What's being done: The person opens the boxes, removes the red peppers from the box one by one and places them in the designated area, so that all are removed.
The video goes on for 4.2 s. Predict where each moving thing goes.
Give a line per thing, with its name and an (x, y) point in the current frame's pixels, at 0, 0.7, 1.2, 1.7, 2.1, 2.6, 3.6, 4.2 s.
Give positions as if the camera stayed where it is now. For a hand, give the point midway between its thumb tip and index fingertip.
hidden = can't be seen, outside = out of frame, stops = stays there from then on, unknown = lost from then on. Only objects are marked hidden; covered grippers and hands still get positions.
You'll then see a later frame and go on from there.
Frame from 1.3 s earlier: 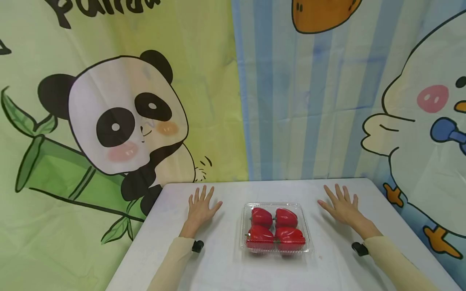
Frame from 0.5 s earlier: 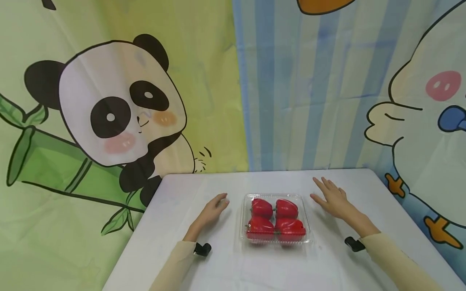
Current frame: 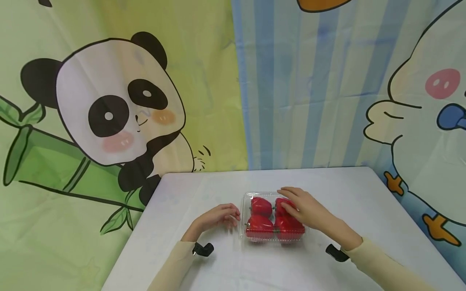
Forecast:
left hand: (236, 215) (237, 232) (239, 232) (239, 235) (241, 234) (242, 234) (237, 232) (240, 221)
right hand: (279, 201) (240, 237) (234, 237) (235, 237) (237, 238) (237, 239) (239, 239) (252, 239)

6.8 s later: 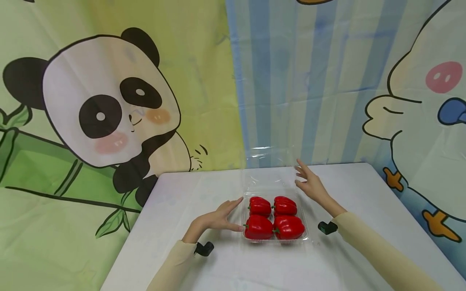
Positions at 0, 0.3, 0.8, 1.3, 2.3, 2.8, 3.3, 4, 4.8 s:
right hand: (296, 170) (295, 176) (294, 181) (294, 181) (286, 182) (277, 189) (268, 199) (260, 210) (257, 213)

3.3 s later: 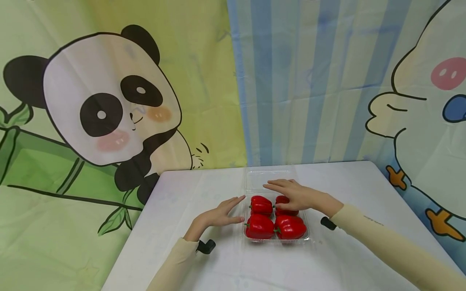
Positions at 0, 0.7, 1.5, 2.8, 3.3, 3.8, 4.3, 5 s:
right hand: (269, 198) (261, 209) stops

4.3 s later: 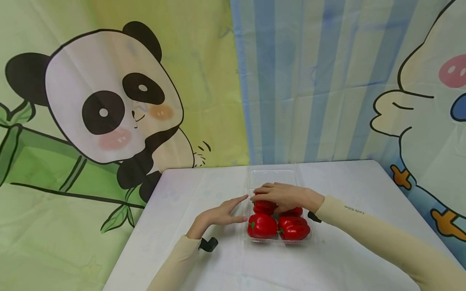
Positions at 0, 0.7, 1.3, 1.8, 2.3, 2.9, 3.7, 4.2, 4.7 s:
red bell pepper: (265, 204) (265, 203) (266, 202) (267, 201) (269, 198) (272, 194) (284, 188) (298, 183) (313, 180)
right hand: (262, 209) (263, 209) (262, 209) (262, 207) (264, 203) (268, 198) (280, 192) (294, 187) (310, 182)

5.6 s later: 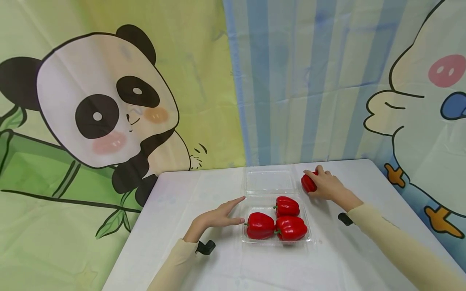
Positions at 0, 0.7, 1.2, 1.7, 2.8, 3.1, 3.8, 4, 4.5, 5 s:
right hand: (307, 185) (309, 185) (309, 183) (304, 181) (279, 191) (274, 198) (263, 215) (261, 219) (260, 228) (259, 228)

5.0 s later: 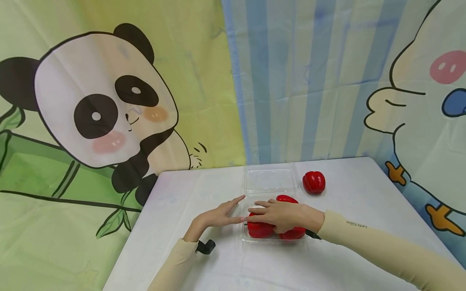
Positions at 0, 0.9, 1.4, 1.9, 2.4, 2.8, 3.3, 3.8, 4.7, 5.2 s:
red bell pepper: (261, 225) (260, 224) (261, 223) (261, 222) (260, 222) (260, 221) (259, 221) (259, 221) (261, 218) (266, 214)
right hand: (258, 227) (258, 228) (259, 226) (259, 226) (259, 226) (258, 226) (257, 227) (258, 227) (260, 221) (264, 216)

